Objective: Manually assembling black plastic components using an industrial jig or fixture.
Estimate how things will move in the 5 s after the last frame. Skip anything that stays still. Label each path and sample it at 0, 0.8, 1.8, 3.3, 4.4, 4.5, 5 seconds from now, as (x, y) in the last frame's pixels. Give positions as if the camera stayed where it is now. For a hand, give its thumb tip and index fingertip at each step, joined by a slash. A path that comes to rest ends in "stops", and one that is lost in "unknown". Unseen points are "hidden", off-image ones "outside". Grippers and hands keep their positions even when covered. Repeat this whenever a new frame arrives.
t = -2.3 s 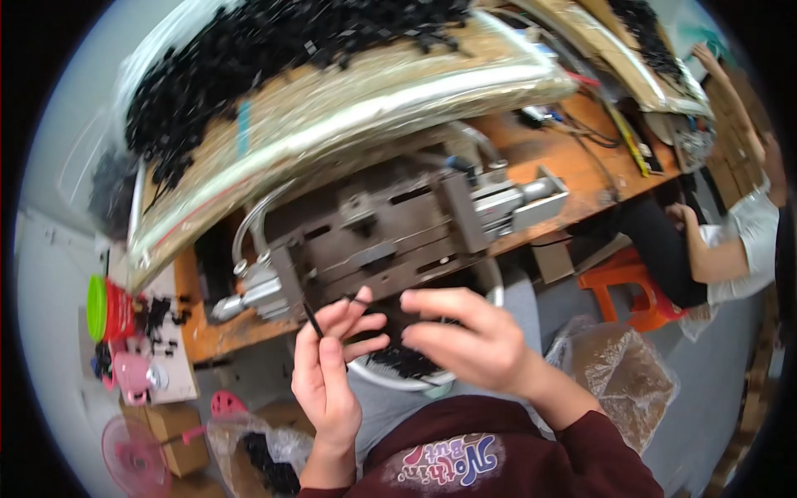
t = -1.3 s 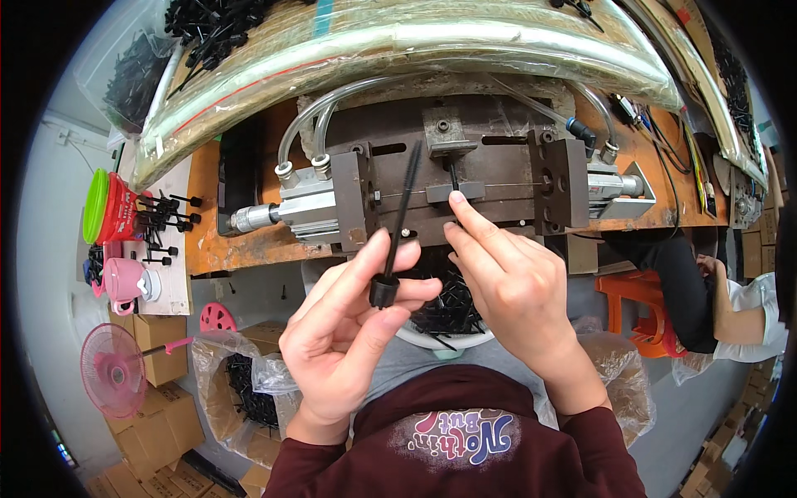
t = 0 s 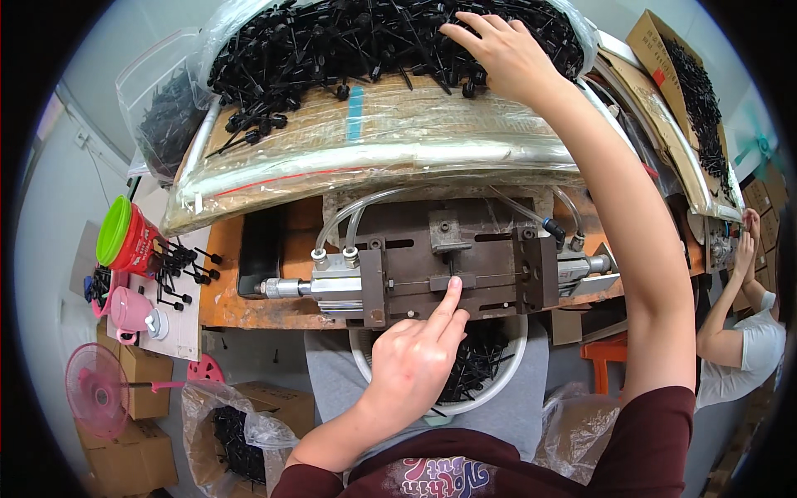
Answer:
black plastic applicator wand: (453, 271) (460, 309) hidden hidden hidden hidden hidden
black plastic applicator wand: hidden hidden (495, 96) (515, 299) (454, 290) (448, 293) hidden
left hand: (455, 338)/(456, 321) (465, 379)/(467, 355) outside (458, 337)/(458, 319) (464, 406)/(466, 378) (460, 406)/(463, 381) (453, 412)/(457, 386)
right hand: (496, 60)/(451, 23) (454, 95)/(438, 73) (504, 102)/(496, 88) (509, 359)/(521, 333) (466, 327)/(474, 310) (467, 231)/(477, 206) (456, 98)/(443, 61)

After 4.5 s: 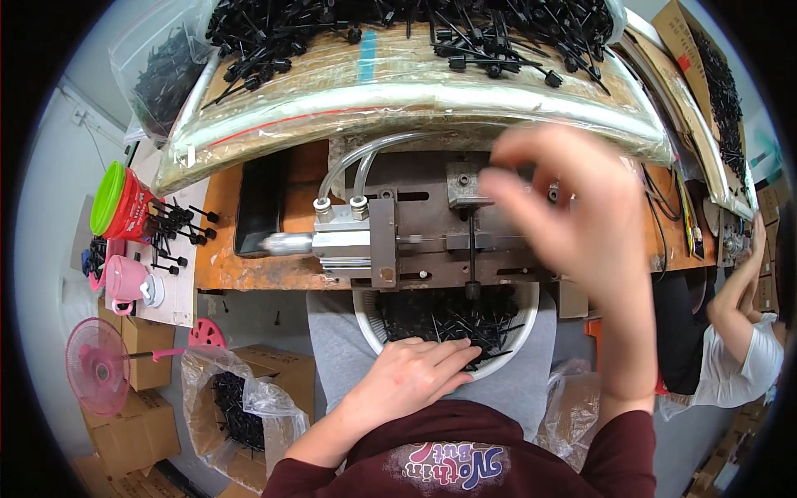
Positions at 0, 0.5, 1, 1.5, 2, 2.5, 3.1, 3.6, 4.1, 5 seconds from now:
bunch of black plastic wands: hidden hidden (450, 53) outside (535, 15) (594, 14) (569, 252) (600, 271) (581, 307) (573, 315)
black plastic applicator wand: hidden hidden hidden hidden hidden hidden (509, 313) (475, 243) (475, 232) hidden
left hand: (470, 380)/(475, 352) (462, 385)/(468, 357) (460, 386)/(464, 360) (457, 386)/(461, 360) (463, 388)/(486, 341) (475, 362)/(483, 315) (471, 349)/(490, 310) (472, 313)/(475, 292) (473, 304)/(476, 283) (471, 319)/(484, 293)
right hand: (496, 184)/(510, 156) (481, 48)/(468, 11) (478, 56)/(449, 38) (481, 12)/(501, 8) (518, 14)/(527, 21) (572, 23)/(562, 16) (550, 277)/(534, 266) (581, 272)/(586, 254) (558, 300)/(576, 289) (545, 305)/(564, 295)

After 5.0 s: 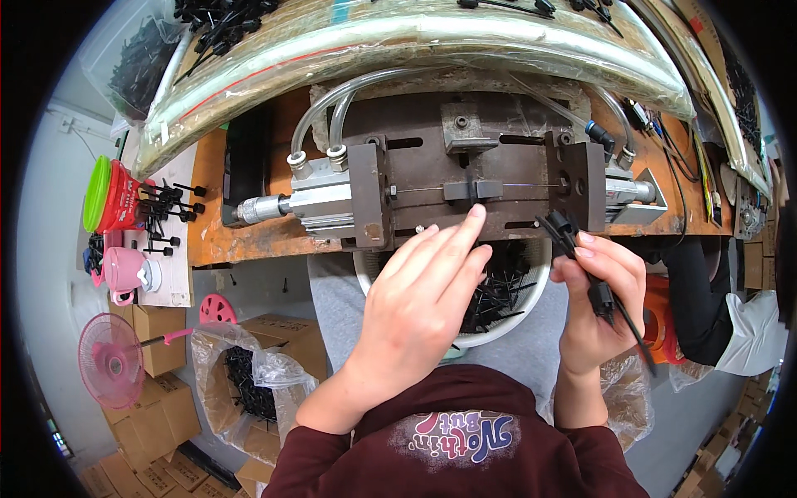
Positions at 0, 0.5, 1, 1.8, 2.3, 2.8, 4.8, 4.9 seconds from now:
bunch of black plastic wands: (589, 276) (598, 266) (584, 274) (596, 260) (551, 253) hidden hidden hidden
black plastic applicator wand: (474, 199) (470, 179) hidden hidden hidden hidden hidden hidden
black plastic applicator wand: hidden hidden (532, 320) (473, 186) hidden hidden hidden hidden
left hand: (473, 279)/(486, 250) (471, 267)/(477, 235) (500, 374)/(503, 333) (478, 263)/(477, 241) (537, 326)/(545, 306) (527, 343)/(525, 322) (311, 396)/(243, 434) (384, 372)/(329, 395)
right hand: (557, 264)/(579, 253) (582, 273)/(588, 257) (591, 278)/(580, 266) (600, 275)/(598, 250) (548, 271)/(549, 246) (571, 239)/(554, 209) (590, 329)/(573, 339) (587, 329)/(572, 335)

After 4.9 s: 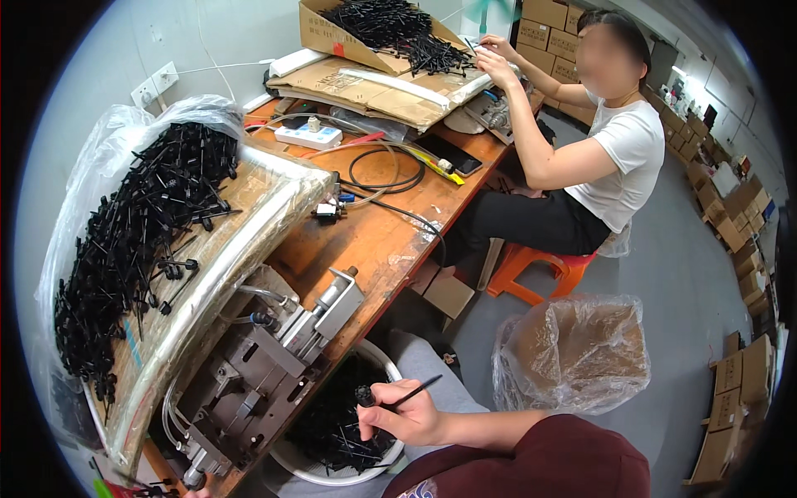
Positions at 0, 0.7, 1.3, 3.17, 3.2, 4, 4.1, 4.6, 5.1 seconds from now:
black plastic applicator wand: (407, 397) (407, 408) (392, 434) (337, 400) (336, 402) (283, 415) (286, 409) stops
left hand: outside (253, 457)/(237, 448) (286, 440)/(272, 428) (297, 430)/(278, 419) (297, 430)/(278, 420) (324, 452)/(305, 441) (323, 450)/(305, 439) (321, 454)/(304, 443) (319, 459)/(301, 446)
right hand: (360, 419)/(368, 424) (362, 397)/(355, 388) (347, 414)/(332, 408) (331, 394)/(348, 421) (330, 399)/(343, 418) (529, 433)/(527, 427) (547, 451)/(543, 447) (530, 322)/(523, 308) (473, 287)/(463, 262)

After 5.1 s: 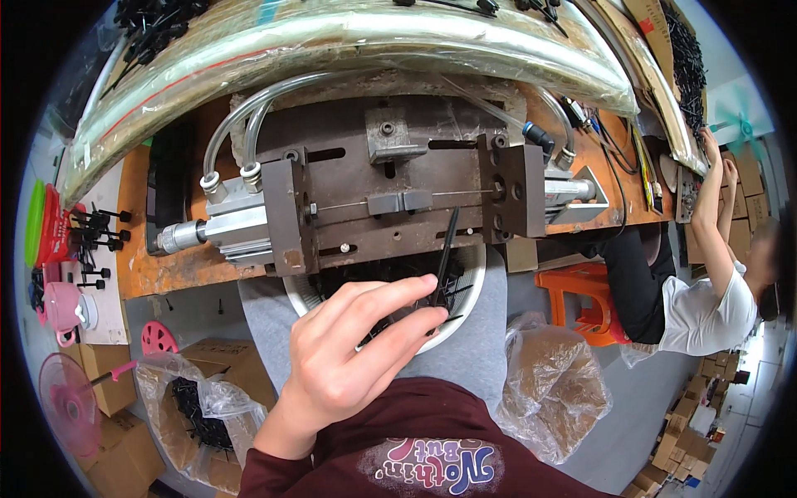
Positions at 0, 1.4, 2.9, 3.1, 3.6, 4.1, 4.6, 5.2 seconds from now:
black plastic applicator wand: (445, 259) (399, 202) hidden hidden hidden hidden hidden hidden
left hand: (419, 337)/(431, 313) (404, 281)/(406, 258) (409, 373)/(412, 344) outside outside outside/(479, 471) outside/(491, 484) outside
right hand: (621, 292)/(625, 266) (615, 314)/(622, 268) outside (407, 121)/(408, 96) (665, 295)/(681, 292) (587, 313)/(599, 296) (706, 457)/(731, 426) (614, 375)/(671, 340)

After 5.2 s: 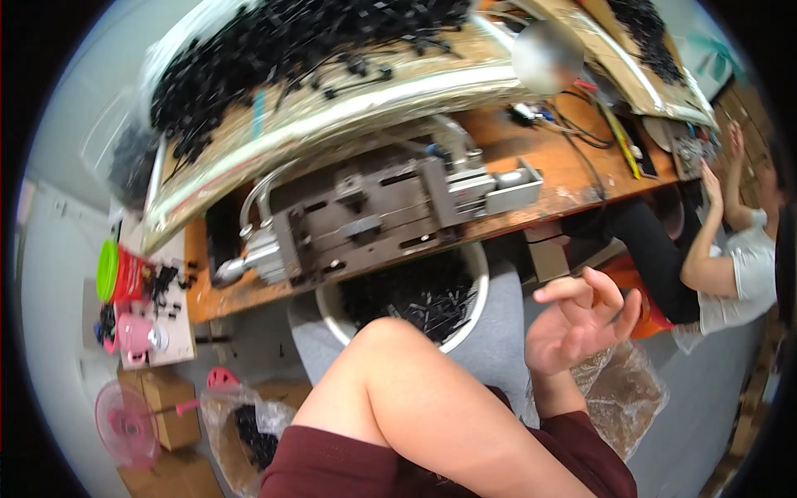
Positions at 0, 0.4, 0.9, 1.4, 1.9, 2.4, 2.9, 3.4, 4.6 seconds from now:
bunch of black plastic wands: hidden hidden (360, 61) (349, 66) (306, 62) (424, 182) (448, 287) (488, 265) (459, 282)
left hand: outside outside (381, 419)/(409, 394) (396, 405)/(418, 375) (331, 389)/(337, 357) (367, 322)/(347, 284) (408, 352)/(409, 321) (387, 289)/(379, 268) (384, 304)/(377, 276)
right hand: (566, 329)/(634, 282) (462, 173)/(451, 163) (382, 56)/(345, 45) (368, 64)/(350, 58) (331, 62)/(308, 52) (390, 200)/(392, 182) (432, 298)/(430, 289) (470, 265)/(475, 251) (441, 258)/(434, 247)

